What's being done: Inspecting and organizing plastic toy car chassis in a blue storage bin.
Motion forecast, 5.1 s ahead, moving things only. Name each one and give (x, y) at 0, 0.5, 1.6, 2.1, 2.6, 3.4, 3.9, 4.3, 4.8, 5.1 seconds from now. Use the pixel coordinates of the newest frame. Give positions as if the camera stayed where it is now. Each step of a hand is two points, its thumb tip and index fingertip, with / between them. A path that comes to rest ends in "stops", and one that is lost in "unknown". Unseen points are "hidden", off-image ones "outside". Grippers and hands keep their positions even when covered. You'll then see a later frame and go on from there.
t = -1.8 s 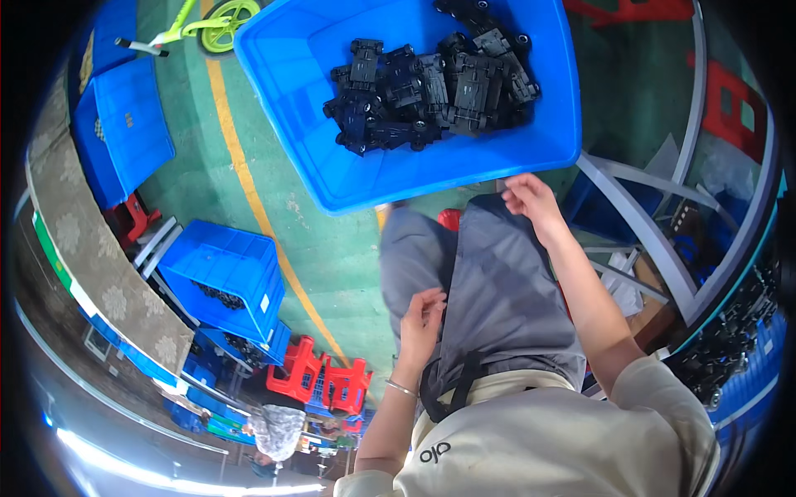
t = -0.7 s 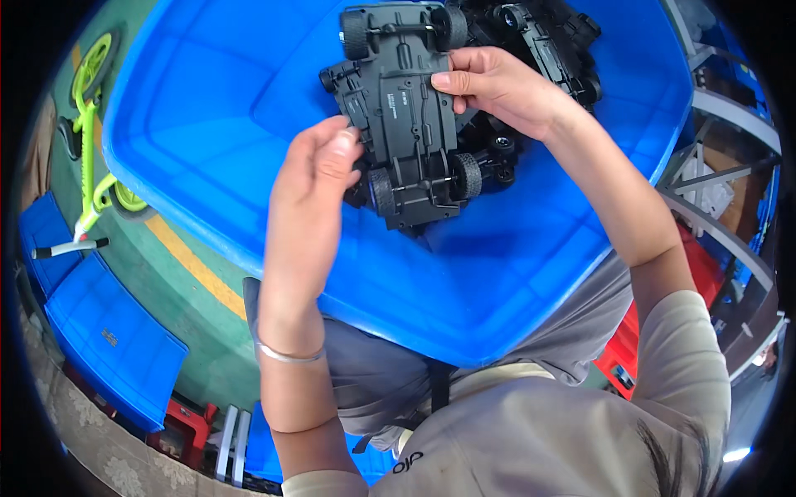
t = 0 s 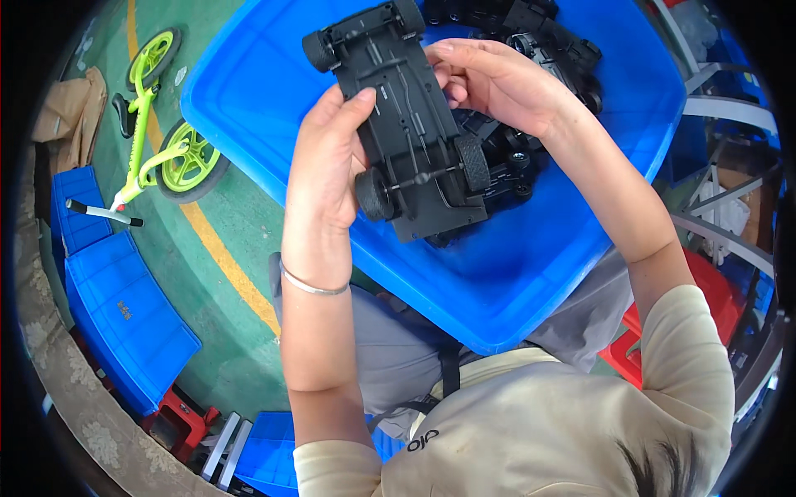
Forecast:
black toy car chassis: (400, 122) (389, 134) (276, 156) (294, 149) (303, 120) (404, 118) (389, 123) (389, 123) (348, 145) (320, 158)
black toy car chassis: hidden hidden (417, 189) (422, 198) (448, 199) hidden hidden hidden (397, 107) (323, 80)
black toy car chassis: hidden hidden hidden hidden hidden hidden hidden hidden (517, 145) (497, 73)
left hand: (373, 87)/(388, 76) (346, 95)/(365, 90) (225, 143)/(252, 104) (243, 126)/(262, 102) (242, 116)/(254, 90) (327, 80)/(370, 71) (342, 78)/(367, 77) (317, 70)/(336, 62) (261, 85)/(302, 64) (254, 95)/(304, 72)
right hand: (439, 49)/(425, 66) (436, 76)/(432, 89) (407, 155)/(407, 143) (409, 191)/(399, 183) (479, 196)/(467, 183) outside/(360, 6) outside (484, 154)/(484, 146) (516, 155)/(509, 146) (525, 68)/(521, 71)

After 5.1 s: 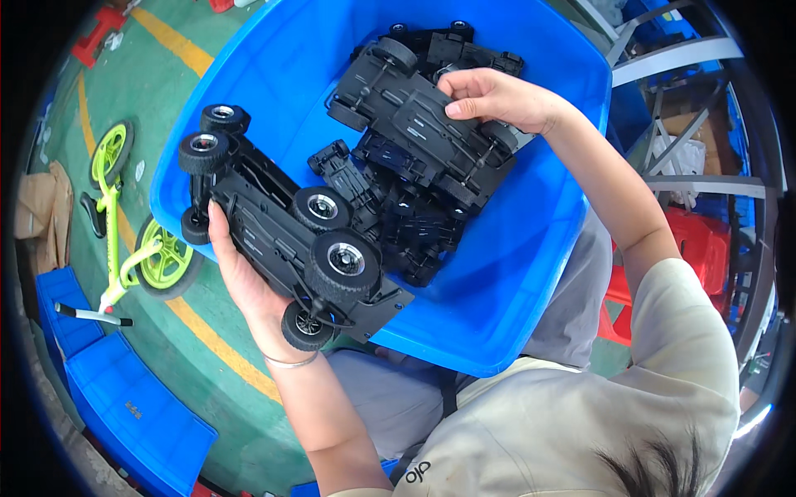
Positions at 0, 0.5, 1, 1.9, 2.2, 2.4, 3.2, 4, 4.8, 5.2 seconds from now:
black toy car chassis: (284, 248) (287, 248) (294, 237) (350, 241) (347, 243) (385, 266) (395, 269) (341, 254) (241, 234) (224, 244)
black toy car chassis: (267, 180) (269, 173) (274, 170) hidden hidden hidden hidden hidden (186, 281) (172, 278)
black toy car chassis: (423, 124) (431, 110) (429, 101) (347, 129) (276, 144) (279, 154) (302, 169) (243, 218) hidden hidden
black toy car chassis: hidden hidden hidden hidden hidden hidden hidden hidden (363, 173) (340, 150)
left hand: (210, 208)/(249, 175) (213, 203)/(248, 174) (220, 202)/(256, 173) (289, 184)/(278, 167) (284, 176)/(278, 155) (272, 175)/(278, 161) (255, 177)/(282, 154) (185, 224)/(213, 174) (185, 242)/(213, 163) (174, 219)/(217, 167)
right hand: (446, 112)/(445, 115) (440, 82)/(441, 88) (443, 74)/(441, 81) (351, 75)/(362, 82) (278, 89)/(287, 105) (287, 108)/(291, 119) (315, 127)/(317, 131) (428, 226)/(426, 215) (334, 163)/(342, 156) (310, 145)/(312, 150)

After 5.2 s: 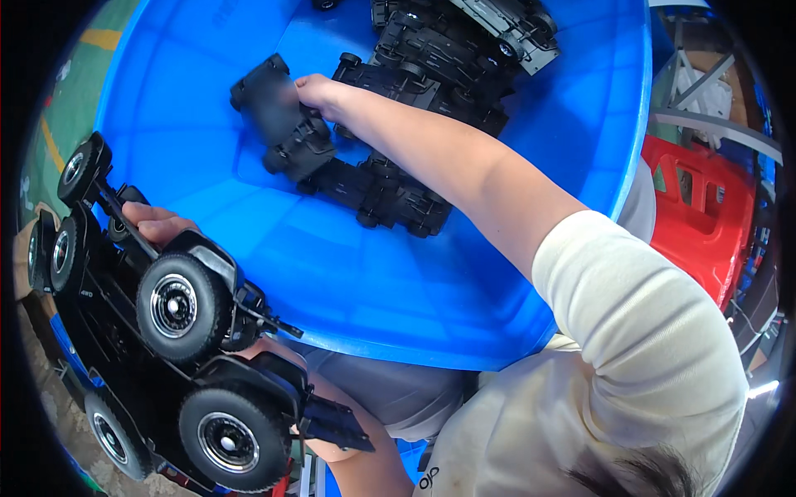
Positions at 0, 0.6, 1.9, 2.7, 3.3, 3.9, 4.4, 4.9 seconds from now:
black toy car chassis: (174, 283) (193, 246) (182, 249) (178, 244) (184, 239) (181, 244) stops
black toy car chassis: (131, 360) (144, 331) (138, 335) (127, 332) (128, 323) (129, 331) stops
black toy car chassis: (282, 118) (251, 156) stops
black toy car chassis: (392, 89) (385, 93) (330, 116) (279, 126) stops
black toy car chassis: hidden (426, 152) (426, 152) (426, 152) (424, 145) (406, 194) stops
black toy car chassis: hidden hidden hidden hidden hidden (412, 135) (398, 131) (391, 142)
black toy car chassis: hidden hidden hidden hidden hidden hidden (435, 74) (451, 95)
left hand: (117, 276)/(134, 202) (132, 293)/(151, 187) (120, 305)/(144, 176) (127, 299)/(142, 175) (135, 256)/(141, 181) (113, 296)/(145, 164) (115, 291)/(135, 177) (140, 314)/(154, 179)
right hand: (279, 97)/(284, 102) (356, 68)/(355, 57) (310, 79)/(316, 79) (302, 110)/(297, 108) (393, 134)/(384, 131) (365, 143)/(368, 139) (397, 131)/(397, 132) (411, 94)/(417, 94)

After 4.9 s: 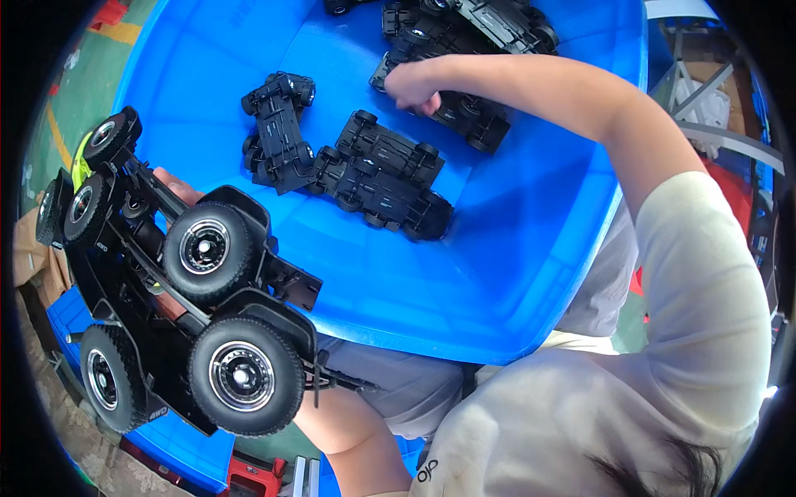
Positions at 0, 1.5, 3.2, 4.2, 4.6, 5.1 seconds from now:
black toy car chassis: (193, 234) (323, 98) hidden hidden hidden hidden
black toy car chassis: (137, 311) (266, 117) hidden hidden hidden hidden
black toy car chassis: (448, 106) (491, 29) (393, 37) (344, 68) (327, 73) (329, 54)
left hand: (146, 290)/(169, 167) (326, 84)/(289, 86) (429, 34)/(405, 13) (323, 58)/(329, 56) (306, 66)/(314, 65) (322, 53)/(315, 45)
right hand: (410, 103)/(416, 103) outside (453, 137)/(447, 134) (378, 140)/(372, 148) (370, 138)/(366, 143) (369, 127)/(359, 138)

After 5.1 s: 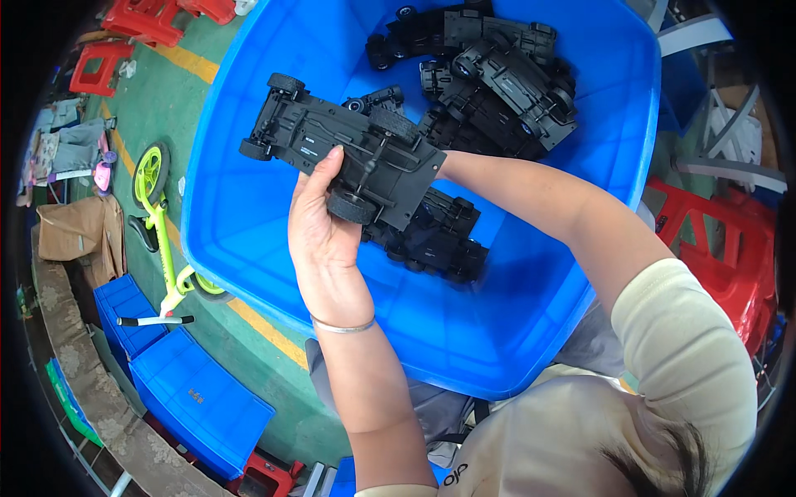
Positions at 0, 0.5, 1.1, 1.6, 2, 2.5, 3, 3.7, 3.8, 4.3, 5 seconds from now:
black toy car chassis: (342, 147) (342, 139) (349, 204) (391, 205) hidden hidden hidden hidden hidden hidden hidden
black toy car chassis: (516, 89) (524, 88) (481, 87) (477, 89) (472, 106) (430, 126) (344, 208) hidden hidden hidden hidden
black toy car chassis: hidden hidden hidden hidden hidden (502, 121) (471, 122) (450, 153) (439, 144) (409, 122) (409, 120)
left hand: (335, 149)/(332, 135) (344, 146)/(333, 131) (352, 217)/(339, 208) (391, 156)/(378, 149) (418, 124)/(420, 119) (394, 128)/(391, 131) (318, 200)/(318, 195) (349, 153)/(348, 164) (367, 142)/(374, 156) (377, 119)/(379, 126) (371, 117)/(379, 125)
right hand: (400, 181)/(392, 190) (513, 63)/(519, 59) (470, 69)/(470, 69) (453, 70)/(447, 72) (448, 87)/(450, 92) (461, 93)/(459, 100) (500, 128)/(493, 120) (466, 138)/(458, 138) (458, 133)/(451, 134) (441, 118)/(439, 116) (437, 111)/(432, 104)

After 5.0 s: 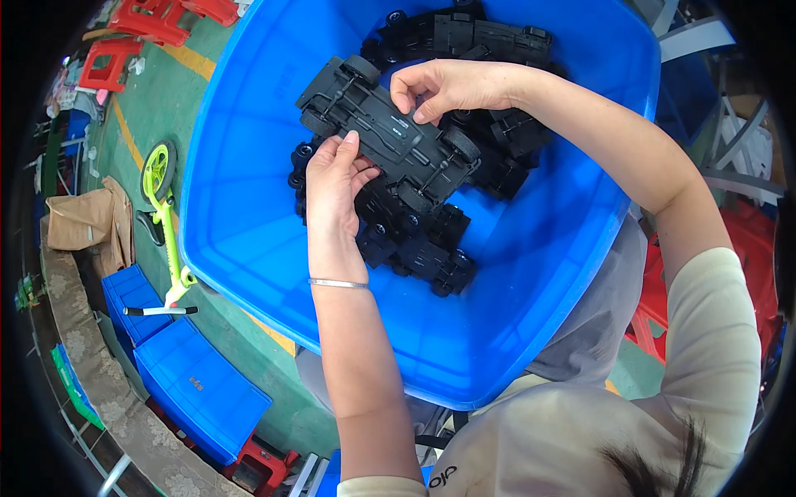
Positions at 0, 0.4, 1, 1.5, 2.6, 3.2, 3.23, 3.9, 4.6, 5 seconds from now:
black toy car chassis: (388, 133) (382, 130) (323, 195) (312, 192) (316, 186) (316, 186) (316, 186) hidden hidden hidden
black toy car chassis: (516, 127) (516, 127) (503, 99) (502, 97) (494, 57) (481, 56) (483, 57) (474, 49) (434, 84) (417, 104)
black toy car chassis: (491, 168) (491, 168) (491, 168) (491, 168) (476, 169) (469, 184) (471, 183) (472, 95) (489, 121) (429, 124)
left hand: (353, 130)/(362, 137) (353, 129)/(360, 133) (293, 184)/(299, 180) (299, 205)/(302, 203) (443, 159)/(432, 160) (443, 194)/(434, 182) (442, 193)/(433, 181) (412, 194)/(393, 162) (369, 150)/(361, 134) (314, 151)/(329, 138)
right hand: (417, 123)/(412, 116) (424, 130)/(422, 128) (495, 80)/(502, 80) (495, 78)/(496, 68) (488, 30)/(479, 24) (483, 39)/(472, 30) (482, 39)/(471, 31) (479, 36)/(472, 33) (408, 57)/(398, 42) (400, 77)/(389, 75)

